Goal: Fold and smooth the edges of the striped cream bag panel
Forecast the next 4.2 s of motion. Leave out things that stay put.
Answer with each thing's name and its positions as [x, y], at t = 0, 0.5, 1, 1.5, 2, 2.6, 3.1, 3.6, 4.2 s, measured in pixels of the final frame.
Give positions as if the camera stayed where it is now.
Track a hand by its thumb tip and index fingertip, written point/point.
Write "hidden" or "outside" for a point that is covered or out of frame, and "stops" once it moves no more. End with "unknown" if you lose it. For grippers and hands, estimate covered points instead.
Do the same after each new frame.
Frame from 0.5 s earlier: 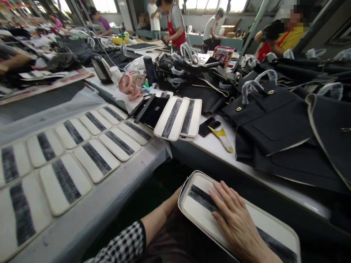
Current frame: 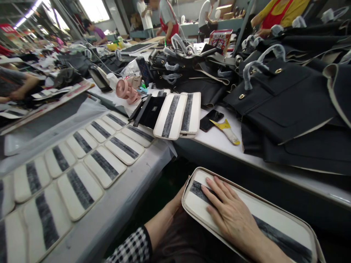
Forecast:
striped cream bag panel: [250, 223] [252, 222] [248, 221] [251, 224] [260, 229] [266, 233] [268, 234] [269, 235] [269, 231]
right hand: [209, 206]/[202, 187] [203, 200]/[201, 183] [197, 198]/[196, 182] [196, 197]/[197, 182] [195, 202]/[200, 184] [199, 202]/[206, 184] stops

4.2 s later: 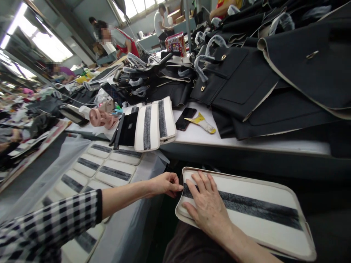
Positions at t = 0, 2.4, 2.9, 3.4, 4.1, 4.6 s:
striped cream bag panel: [244, 207] [239, 205] [235, 207] [231, 208] [236, 216] [238, 209]
left hand: [187, 189]/[177, 186] [307, 252]/[324, 244] unknown
right hand: [182, 203]/[185, 182] [341, 219]/[296, 205] [279, 156]/[302, 135] unknown

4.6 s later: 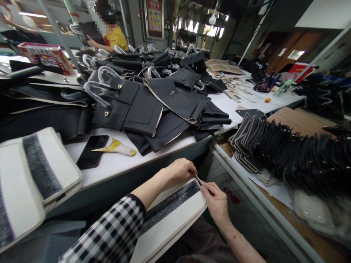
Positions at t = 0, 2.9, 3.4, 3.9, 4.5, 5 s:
striped cream bag panel: [167, 212] [173, 181] [175, 182] [165, 194] [161, 216] [152, 225]
black leather bag body: hidden [158, 166] [152, 184] [154, 174] [143, 191] [136, 202]
left hand: [192, 174]/[197, 176] [172, 177]/[174, 163] [172, 179]/[175, 168] [174, 185]/[176, 170] [135, 201]/[139, 190] [123, 214]/[126, 207]

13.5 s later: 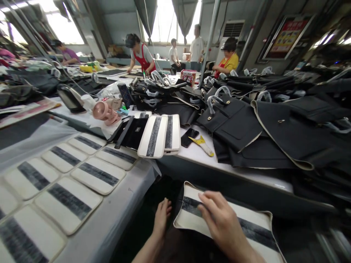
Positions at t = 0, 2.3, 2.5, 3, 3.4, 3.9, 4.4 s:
striped cream bag panel: [228, 223] [244, 228] [244, 230] [253, 234] [250, 228] [248, 226] [244, 223]
black leather bag body: [179, 202] [255, 257] [251, 255] [262, 259] [257, 252] [254, 247] [253, 247]
yellow scraper tool: [203, 145] outside outside outside outside outside outside
left hand: [166, 196]/[171, 199] outside outside [302, 262]/outside [301, 259]/outside [291, 252]/outside [290, 249]/[302, 260]
right hand: [203, 207]/[198, 196] outside outside outside outside outside outside

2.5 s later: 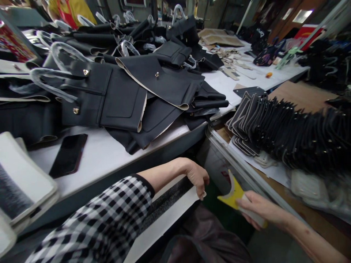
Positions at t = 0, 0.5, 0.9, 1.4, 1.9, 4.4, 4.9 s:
striped cream bag panel: [165, 212] [172, 205] [170, 200] [167, 202] [164, 203] [153, 216] [160, 201]
black leather bag body: [175, 230] [182, 221] [179, 219] [175, 218] [175, 218] [181, 227] [193, 202]
yellow scraper tool: [239, 199] [216, 202] [208, 200] [204, 199] [204, 197] [170, 163] hidden
left hand: [203, 200]/[209, 190] [200, 191]/[211, 179] [199, 188]/[208, 182] [195, 188]/[204, 188] [194, 187]/[202, 182] [173, 169]/[175, 173] [173, 164]/[177, 171]
right hand: [230, 200]/[238, 211] [211, 196]/[214, 212] [204, 194]/[210, 216] [202, 193]/[204, 211] [200, 191]/[207, 211] [174, 161]/[171, 171] unknown

